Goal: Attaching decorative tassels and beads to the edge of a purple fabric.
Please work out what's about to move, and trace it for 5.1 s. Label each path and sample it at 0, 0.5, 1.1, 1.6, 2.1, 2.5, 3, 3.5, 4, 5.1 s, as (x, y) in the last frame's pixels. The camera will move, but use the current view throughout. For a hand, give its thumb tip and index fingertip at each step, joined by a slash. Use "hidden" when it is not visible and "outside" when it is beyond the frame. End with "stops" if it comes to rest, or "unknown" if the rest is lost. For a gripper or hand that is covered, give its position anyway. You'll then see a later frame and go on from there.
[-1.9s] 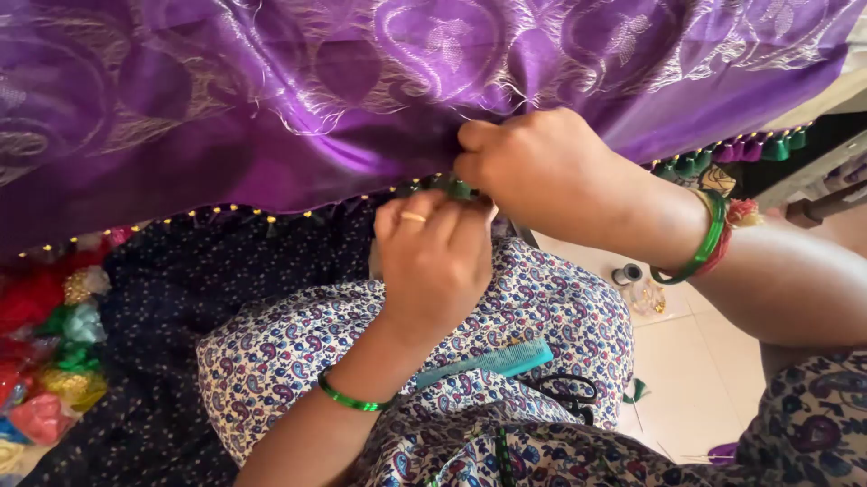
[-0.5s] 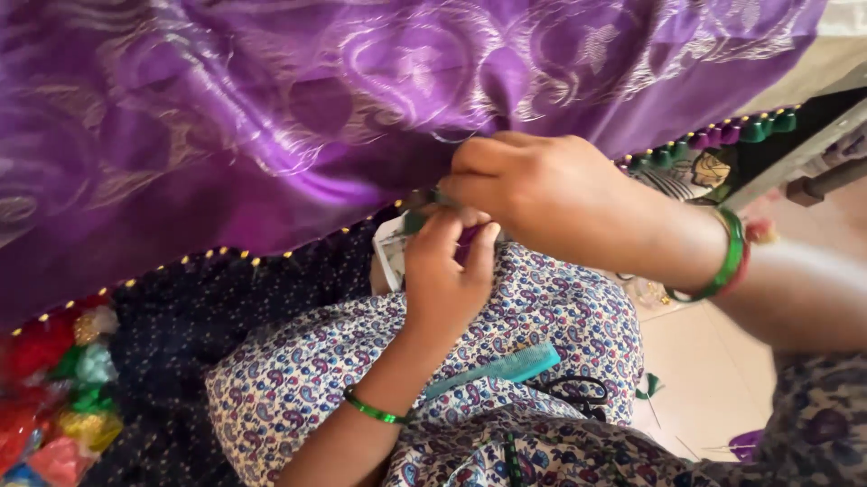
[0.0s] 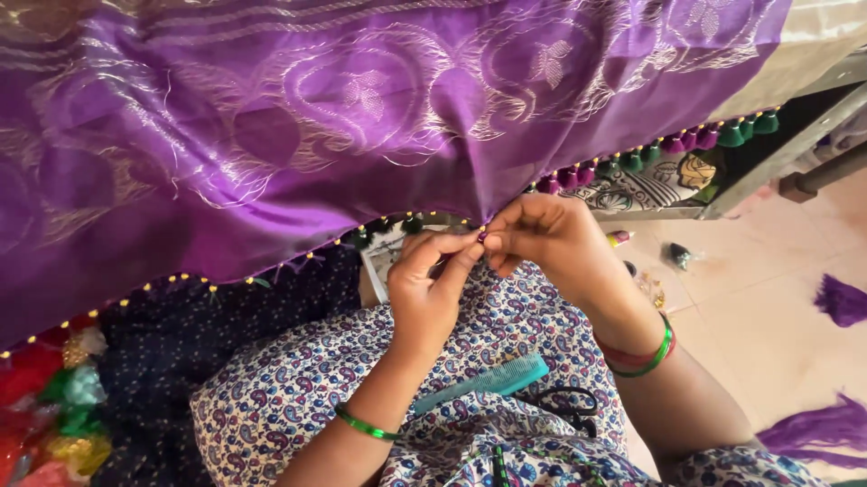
purple thread bundle: (461, 250) (451, 249) (451, 265) (453, 258) (457, 269) (464, 250) (474, 242) (476, 243) (478, 243) (473, 272)
left hand: (480, 247)/(473, 238) (467, 242)/(460, 234) (480, 254)/(462, 250) (474, 260)/(462, 252) (486, 259)/(480, 254) (490, 263)/(486, 250) (489, 265)/(487, 257) (478, 254)/(472, 249) (484, 266)/(479, 262) (465, 251)/(461, 244)
right hand: (495, 238)/(490, 233) (538, 225)/(545, 197) (489, 241)/(484, 239) (486, 245)/(487, 242) (494, 240)/(492, 231) (504, 258)/(494, 246) (519, 255)/(497, 235) (493, 250)/(480, 235) (500, 254)/(497, 246) (502, 254)/(503, 243)

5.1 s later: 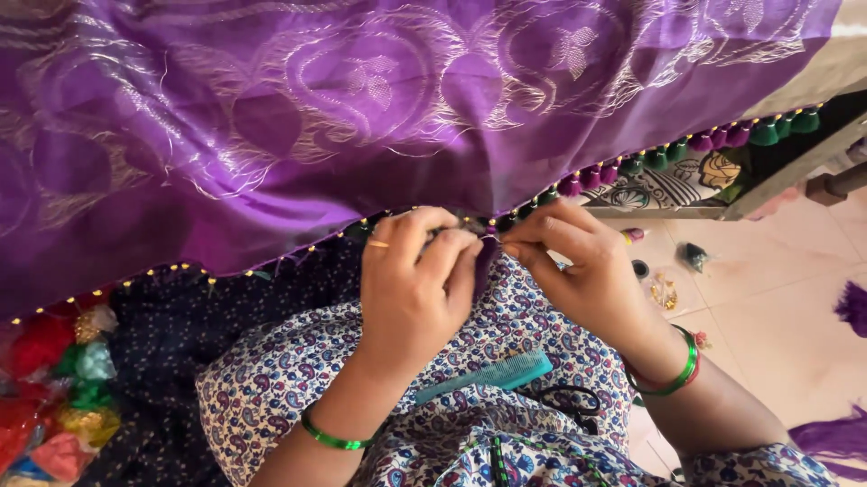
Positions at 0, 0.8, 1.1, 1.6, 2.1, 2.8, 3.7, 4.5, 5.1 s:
purple thread bundle: (484, 265) (479, 253) (479, 253) (460, 262) (467, 285) (453, 260) (497, 266) (486, 234) (451, 222)
left hand: (476, 243)/(472, 236) (464, 220)/(457, 227) (465, 231)/(460, 236) (505, 256)/(501, 241) (474, 246)/(475, 240) (497, 250)/(486, 243) (484, 237)/(482, 243) (469, 254)/(474, 245) (483, 296)/(487, 300)
right hand: (514, 248)/(515, 237) (525, 248)/(490, 238) (542, 239)/(512, 229) (525, 252)/(521, 243) (498, 250)/(475, 231) (516, 244)/(510, 235) (546, 239)/(554, 237) (509, 322)/(506, 319) (587, 350)/(589, 347)

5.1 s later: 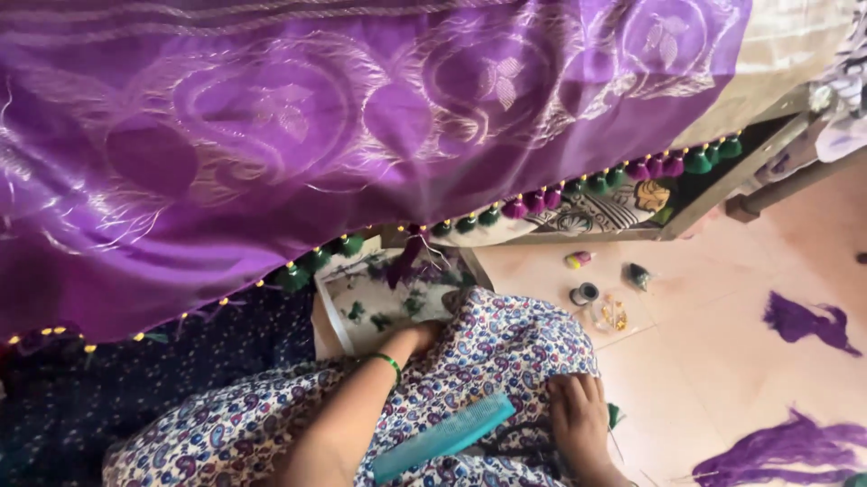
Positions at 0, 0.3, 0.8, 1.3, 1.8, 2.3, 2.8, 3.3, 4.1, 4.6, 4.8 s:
black-handled scissors: hidden hidden hidden hidden hidden hidden hidden (476, 476) (518, 428) (548, 355) (561, 345)
white plastic tray: (393, 294) (393, 294) (393, 294) (393, 294) (393, 294) (379, 291) (340, 267) (334, 295) (384, 298) (321, 342) (321, 342)
left hand: (448, 327)/(453, 330) (457, 314)/(462, 314) (466, 303)/(461, 302) (462, 306)/(458, 305) (459, 302)/(455, 302) (406, 330)/(404, 329) (439, 309)/(441, 306) (359, 261)/(357, 262) (377, 336)/(377, 320) (400, 265)/(391, 240) (392, 257)/(393, 249)
right hand: (553, 387)/(555, 383) (551, 381)/(551, 375) (547, 378)/(548, 374) (549, 379)/(550, 374) (552, 378)/(553, 375) (549, 384)/(552, 380) (542, 393)/(545, 389) (510, 479)/(490, 462) (569, 455)/(552, 436) (569, 416)/(583, 399) (581, 399)/(592, 383)

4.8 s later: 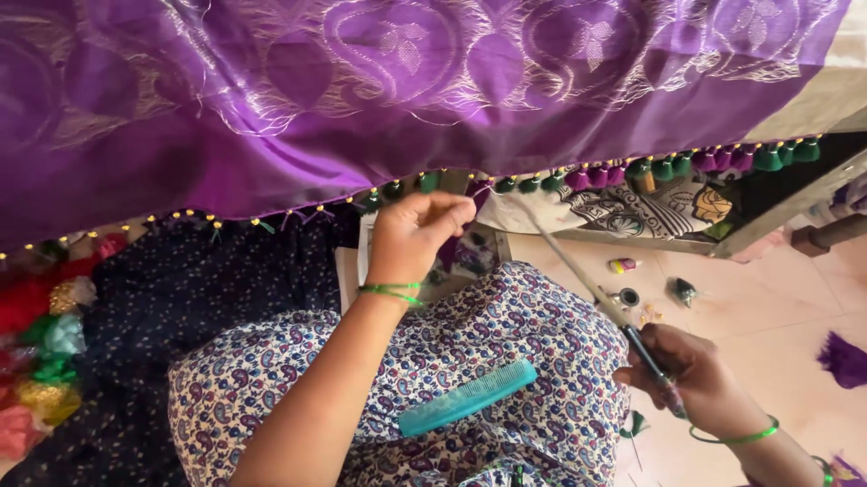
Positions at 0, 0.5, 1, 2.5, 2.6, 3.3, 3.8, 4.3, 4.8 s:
purple thread bundle: (461, 227) (474, 223) (474, 224) (474, 219) (475, 225) (471, 252) (395, 339) (391, 394) (461, 254)
black-handled scissors: (616, 315) (612, 314) (598, 315) (601, 248) (590, 239) (576, 247) (539, 413) (545, 398) (554, 375)
left hand: (465, 210)/(466, 204) (471, 223)/(471, 221) (464, 211)/(457, 218) (480, 204)/(489, 205) (480, 208)/(490, 208) (469, 224)/(477, 221) (409, 402)/(420, 410) (352, 453)/(364, 454) (388, 264)/(370, 235)
right hand: (622, 378)/(635, 365) (637, 375)/(634, 355) (633, 383)/(625, 364) (641, 327)/(664, 292) (626, 314)/(654, 275) (612, 311)/(630, 280) (565, 420)/(540, 399) (411, 329)/(409, 329) (518, 222)/(518, 212)

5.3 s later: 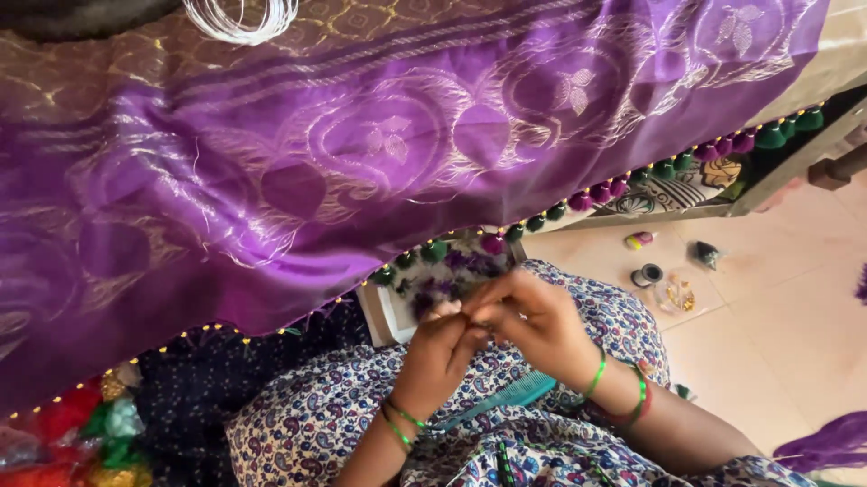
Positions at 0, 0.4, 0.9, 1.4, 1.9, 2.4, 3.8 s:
purple thread bundle: (481, 291) (623, 281) (630, 307) (701, 285) (722, 323) (694, 314) (475, 307)
left hand: (482, 330)/(481, 331) (449, 347)/(438, 350) (476, 238)/(523, 227) (521, 247)/(507, 243) (494, 259)/(505, 228) (416, 243)/(466, 250) (463, 269)/(466, 265)
right hand: (482, 312)/(482, 304) (857, 249)/(816, 244) (739, 286)/(744, 273) (824, 292)/(800, 282) (838, 307)/(820, 300) (803, 290)/(791, 285) (503, 321)/(488, 301)

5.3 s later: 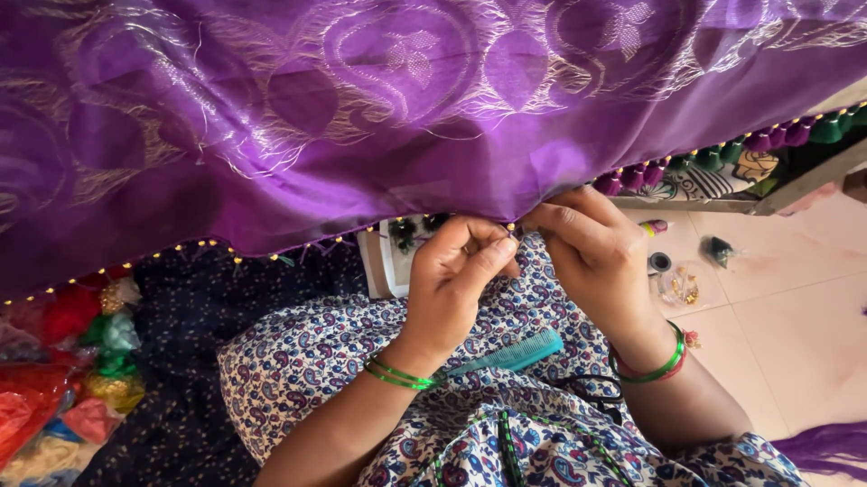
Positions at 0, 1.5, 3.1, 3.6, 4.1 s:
purple thread bundle: hidden hidden (625, 165) (708, 168) (714, 255)
left hand: (504, 247)/(507, 245) (509, 243)/(507, 242) (526, 232)/(535, 259) (514, 232)/(520, 258) (511, 243)/(516, 232)
right hand: (545, 225)/(530, 209) (545, 247)/(534, 237) (792, 88)/(823, 76) unknown

